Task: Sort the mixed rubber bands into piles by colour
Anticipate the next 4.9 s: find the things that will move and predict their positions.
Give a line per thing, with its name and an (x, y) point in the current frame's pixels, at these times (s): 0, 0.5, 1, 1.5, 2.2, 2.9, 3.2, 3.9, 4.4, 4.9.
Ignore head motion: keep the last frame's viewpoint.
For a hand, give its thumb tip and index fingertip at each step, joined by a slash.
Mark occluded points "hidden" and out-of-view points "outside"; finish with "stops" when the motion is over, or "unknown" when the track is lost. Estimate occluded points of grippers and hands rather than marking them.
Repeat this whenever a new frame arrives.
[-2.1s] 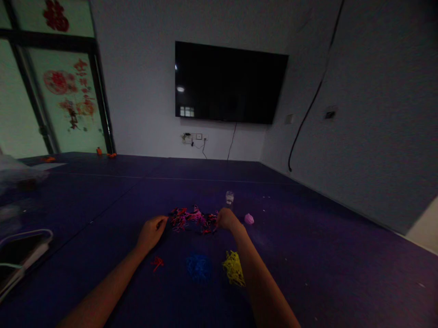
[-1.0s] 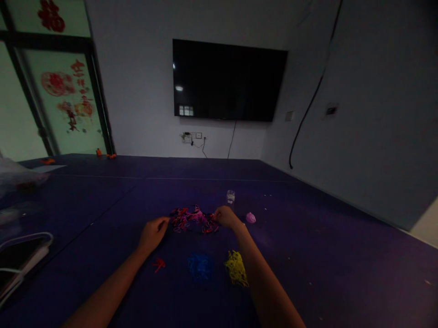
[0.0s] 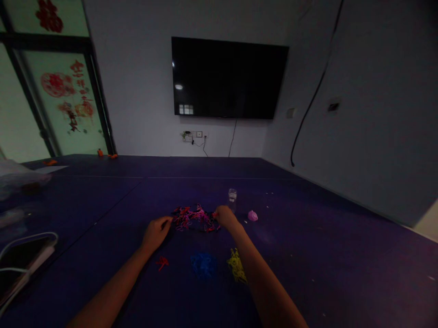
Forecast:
small bunch of red rubber bands: (214, 215) (167, 251) hidden hidden hidden hidden hidden hidden hidden hidden
small bunch of red rubber bands: hidden hidden hidden hidden hidden hidden hidden (206, 218) (204, 220) (215, 214)
left hand: (171, 221)/(175, 222) (170, 220)/(174, 220) (174, 226)/(177, 228) (164, 216)/(167, 217) (177, 225)/(181, 224) (177, 226)/(181, 225) (177, 226)/(182, 222) (176, 225)/(179, 227) stops
right hand: (217, 217)/(215, 218) (170, 250)/(165, 254) (171, 245)/(165, 245) (151, 277)/(148, 273) (206, 213)/(201, 215) (211, 232)/(209, 231) (210, 228)/(208, 228) (208, 219)/(204, 220) (206, 228)/(204, 228) (216, 217)/(214, 216)

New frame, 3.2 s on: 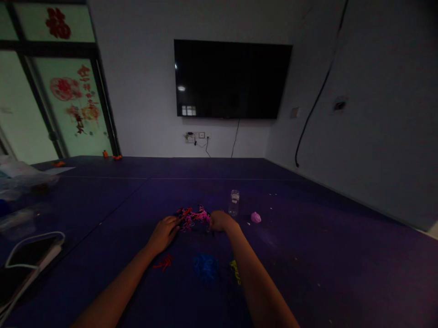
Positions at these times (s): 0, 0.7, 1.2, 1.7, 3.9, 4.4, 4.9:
small bunch of red rubber bands: hidden (208, 219) (207, 222) (218, 215) hidden hidden hidden
right hand: (212, 230)/(211, 229) (211, 221)/(207, 221) (208, 229)/(206, 229) (219, 218)/(217, 217) unknown

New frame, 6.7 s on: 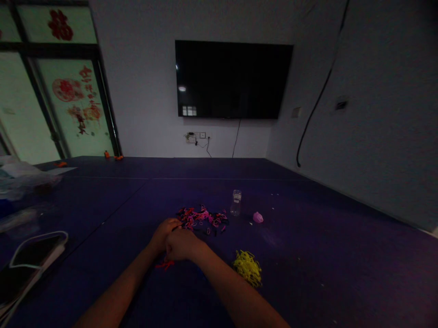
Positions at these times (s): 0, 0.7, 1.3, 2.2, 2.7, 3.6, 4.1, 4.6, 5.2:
left hand: (180, 228)/(184, 227) (181, 230)/(184, 230) (188, 234)/(193, 229) stops
right hand: (167, 262)/(168, 255) (163, 251)/(168, 246) (219, 222)/(212, 221) (220, 221)/(213, 219) (216, 217)/(208, 216) (219, 223)/(213, 219) (220, 223)/(214, 221) (222, 218)/(216, 215) (219, 223)/(211, 222)

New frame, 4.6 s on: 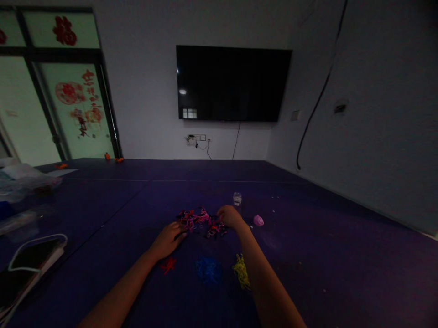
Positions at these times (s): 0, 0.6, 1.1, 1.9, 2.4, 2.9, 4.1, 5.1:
small bunch of red rubber bands: (216, 221) (215, 221) (213, 222) (213, 220) (202, 220) (174, 256) hidden hidden
right hand: (223, 220)/(216, 217) (219, 226)/(212, 224) (218, 227)/(210, 225) (218, 222)/(210, 221) (205, 227)/(196, 225) (174, 258)/(169, 253) (217, 224)/(215, 223) (215, 225)/(213, 226)

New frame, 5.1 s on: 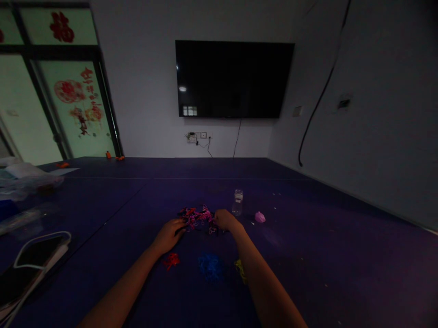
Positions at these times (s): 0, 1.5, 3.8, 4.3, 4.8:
small bunch of red rubber bands: hidden (211, 217) hidden (213, 207) (214, 210)
right hand: (216, 222)/(215, 223) (213, 220)/(207, 218) unknown

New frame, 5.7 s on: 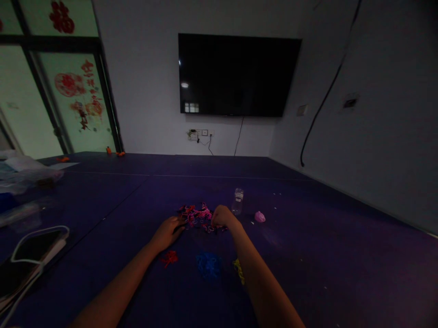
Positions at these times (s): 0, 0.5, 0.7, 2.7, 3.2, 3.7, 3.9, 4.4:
right hand: (213, 227)/(213, 225) (211, 228)/(209, 226) (212, 221)/(209, 222) (211, 222)/(209, 221) (208, 223)/(205, 225) stops

